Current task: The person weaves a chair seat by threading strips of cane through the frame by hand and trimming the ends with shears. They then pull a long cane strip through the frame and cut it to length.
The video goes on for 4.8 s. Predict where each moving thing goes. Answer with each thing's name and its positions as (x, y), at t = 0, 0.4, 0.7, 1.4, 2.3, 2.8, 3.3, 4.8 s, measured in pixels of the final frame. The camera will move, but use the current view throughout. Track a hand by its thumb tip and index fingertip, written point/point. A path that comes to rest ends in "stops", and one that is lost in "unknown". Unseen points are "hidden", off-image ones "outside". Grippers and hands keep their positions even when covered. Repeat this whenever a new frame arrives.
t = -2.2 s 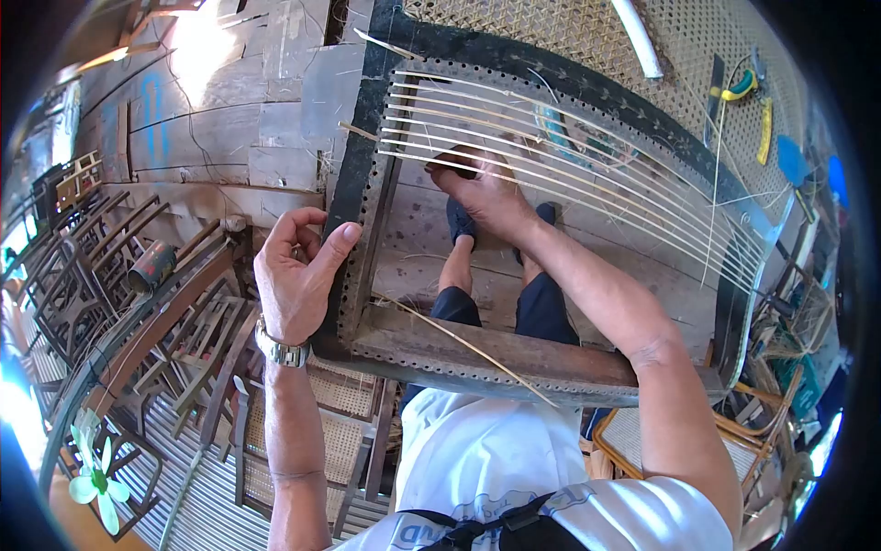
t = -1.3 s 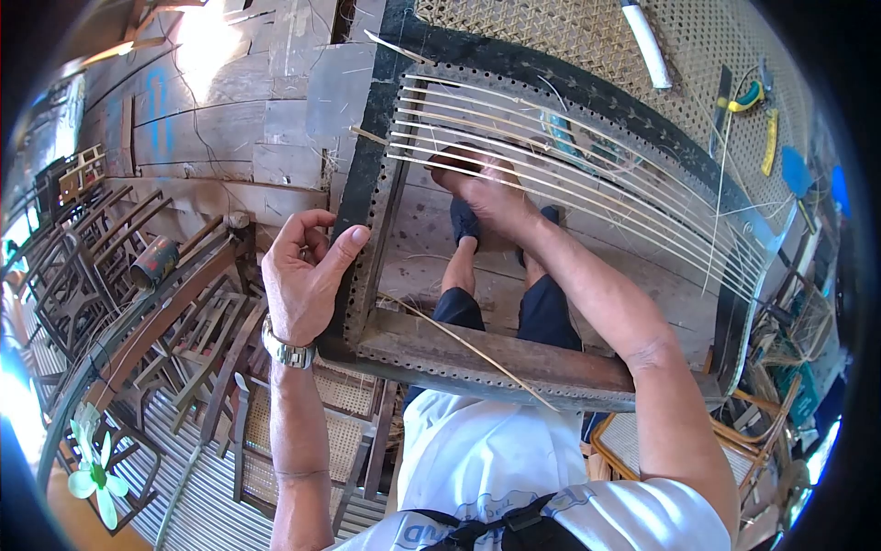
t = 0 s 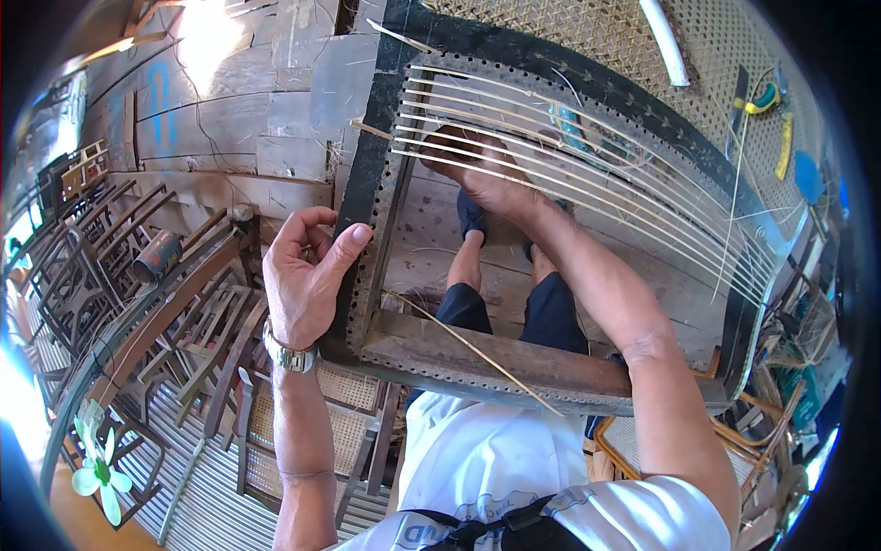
long cane strip: (475, 351) (477, 353) (477, 351) (474, 351) (468, 348) (463, 356) (468, 361) (458, 367)
right hand: (423, 162)/(422, 150) (418, 160)/(416, 147) (419, 153)/(415, 149) (421, 166)/(410, 149) (417, 159)/(412, 156) (434, 151)/(435, 154) (448, 136)/(445, 142) (438, 156)/(432, 163)

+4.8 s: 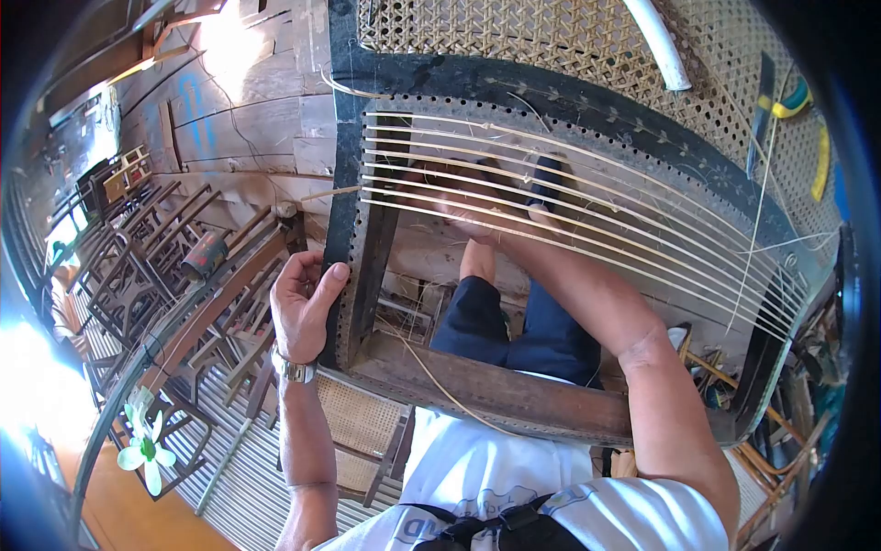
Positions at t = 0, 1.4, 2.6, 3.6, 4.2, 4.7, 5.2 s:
long cane strip: (438, 387) (436, 384) (422, 374) (425, 361) (426, 361) (423, 370) (433, 363)
right hand: (420, 187)/(421, 190) (399, 201)/(400, 191) (424, 214)/(417, 200) (427, 207)/(419, 192) (426, 207)/(416, 192) (390, 210)/(384, 196) (404, 208)/(394, 181)

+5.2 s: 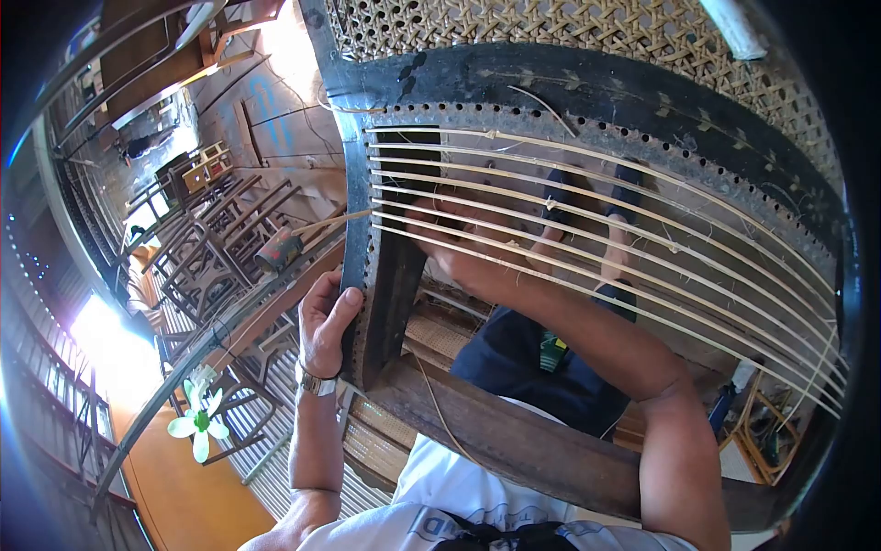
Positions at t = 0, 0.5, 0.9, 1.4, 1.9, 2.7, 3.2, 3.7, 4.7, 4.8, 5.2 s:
long cane strip: (438, 409) (437, 405) (438, 403) (439, 409) (432, 419) (186, 407) (281, 392) (444, 412) (442, 444) (466, 481) (480, 542)
left hand: (354, 289)/(359, 281) (354, 289)/(358, 282) (357, 287)/(359, 278) (326, 271)/(311, 259) (365, 233)/(356, 226) (128, 457)/(135, 452) (333, 539)/(326, 518) (315, 483)/(320, 461) (396, 463)/(401, 449) (431, 498)/(442, 487) (513, 544)/(525, 540)
right hand: (426, 234)/(410, 205) (433, 233)/(426, 199) (432, 239)/(418, 191) (451, 230)/(445, 198) (419, 235)/(411, 215) (347, 303)/(374, 310) (331, 273)/(330, 258) (338, 242)/(344, 246) outside/(530, 541) (532, 550)/(539, 539) outside

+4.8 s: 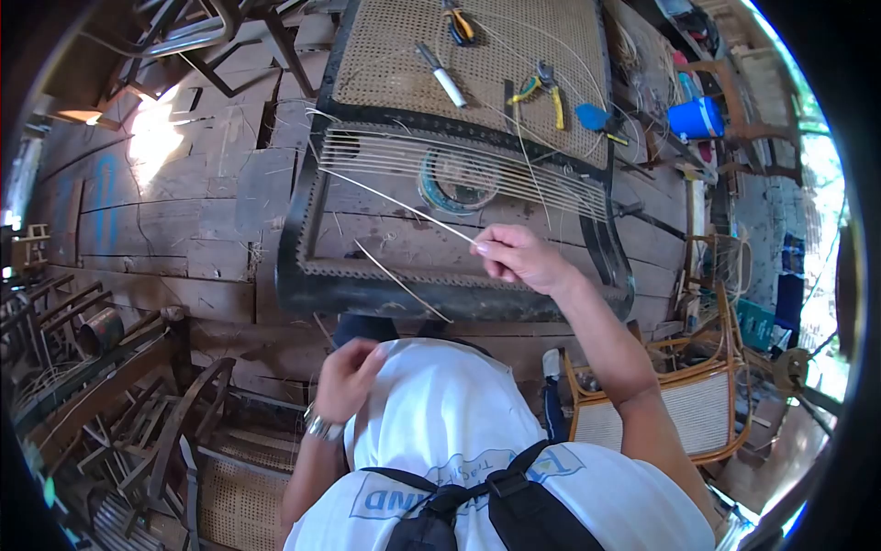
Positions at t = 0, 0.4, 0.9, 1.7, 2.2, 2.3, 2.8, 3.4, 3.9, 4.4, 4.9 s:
long cane strip: (420, 214) (453, 255) (454, 246) (560, 347) (569, 329) (559, 342) (545, 385) (547, 349) (457, 361) (582, 262) (546, 286)
left hand: (385, 353)/(384, 355) (470, 268)/(474, 278) (469, 253)/(475, 262) (554, 347)/(551, 340) (438, 306)/(449, 291) (374, 314)/(379, 292) (239, 320)/(244, 290) (85, 318)/(84, 307) (140, 143)/(145, 141) (443, 75)/(452, 50) (518, 261)/(521, 254)
right hand: (480, 247)/(477, 256) (490, 283)/(486, 289) (492, 315)/(475, 303) (576, 341)/(573, 345) (619, 342)/(616, 342) (613, 348)/(611, 348) (618, 392)/(617, 393) (644, 319)/(649, 320) (550, 495)/(546, 499) (642, 315)/(653, 286) (574, 303)/(567, 307)

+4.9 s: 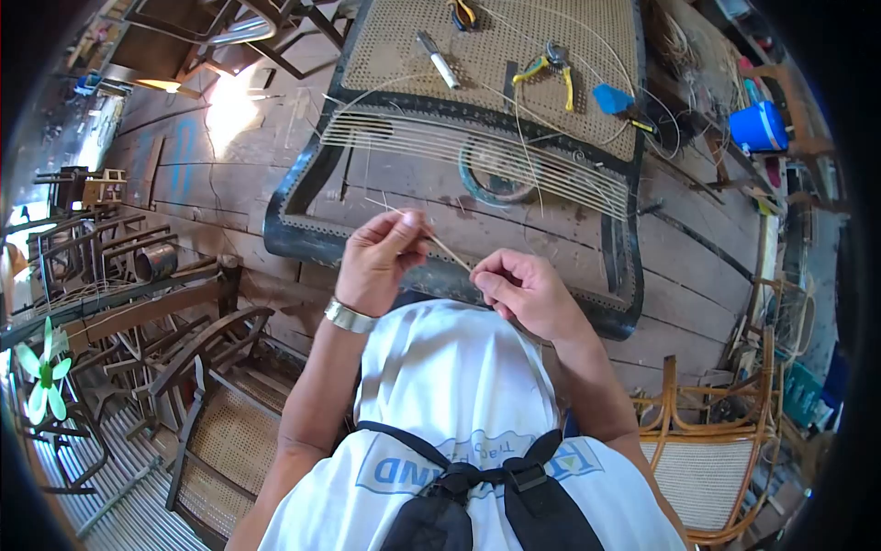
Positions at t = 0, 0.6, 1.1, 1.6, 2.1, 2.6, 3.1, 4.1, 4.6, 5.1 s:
long cane strip: (446, 249) (445, 230) (444, 188) (547, 190) (480, 102) (455, 133) (433, 129) (479, 149) (514, 150) (529, 197)
left hand: (407, 217)/(420, 213) (409, 215)/(424, 193) (371, 137)/(371, 126) (356, 112)/(357, 113) (416, 114)/(420, 117) (435, 143)/(447, 142) (384, 135)/(392, 134) (451, 153)/(455, 150) (486, 152)/(496, 149) (505, 170)/(517, 179)
right hand: (483, 277)/(479, 281) (488, 256)/(483, 260) (457, 215)/(453, 219) (525, 232)/(521, 235) (536, 232)/(532, 233) (487, 159)/(487, 156) (487, 122)/(485, 124) (511, 172)/(502, 175) (524, 205)/(516, 213) (541, 263)/(535, 266)

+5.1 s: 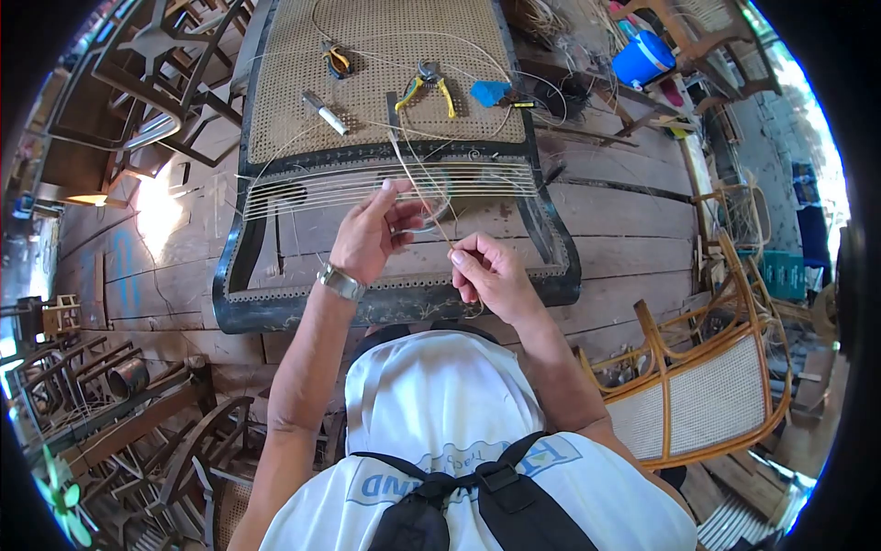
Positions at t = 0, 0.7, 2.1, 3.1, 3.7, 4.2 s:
long cane strip: (424, 202) (341, 210) (367, 223) (373, 219) (395, 237) (408, 230)
left hand: (395, 188)/(410, 192) (342, 205)/(351, 203) (361, 216)/(364, 218) (389, 240)/(394, 233) (396, 249)/(397, 239) (399, 236)/(402, 221)
right hand: (455, 255)/(451, 260) (445, 264)/(443, 268) (401, 248)/(400, 251) (405, 246)/(404, 240) (406, 237)/(405, 237) (416, 228)/(414, 229)

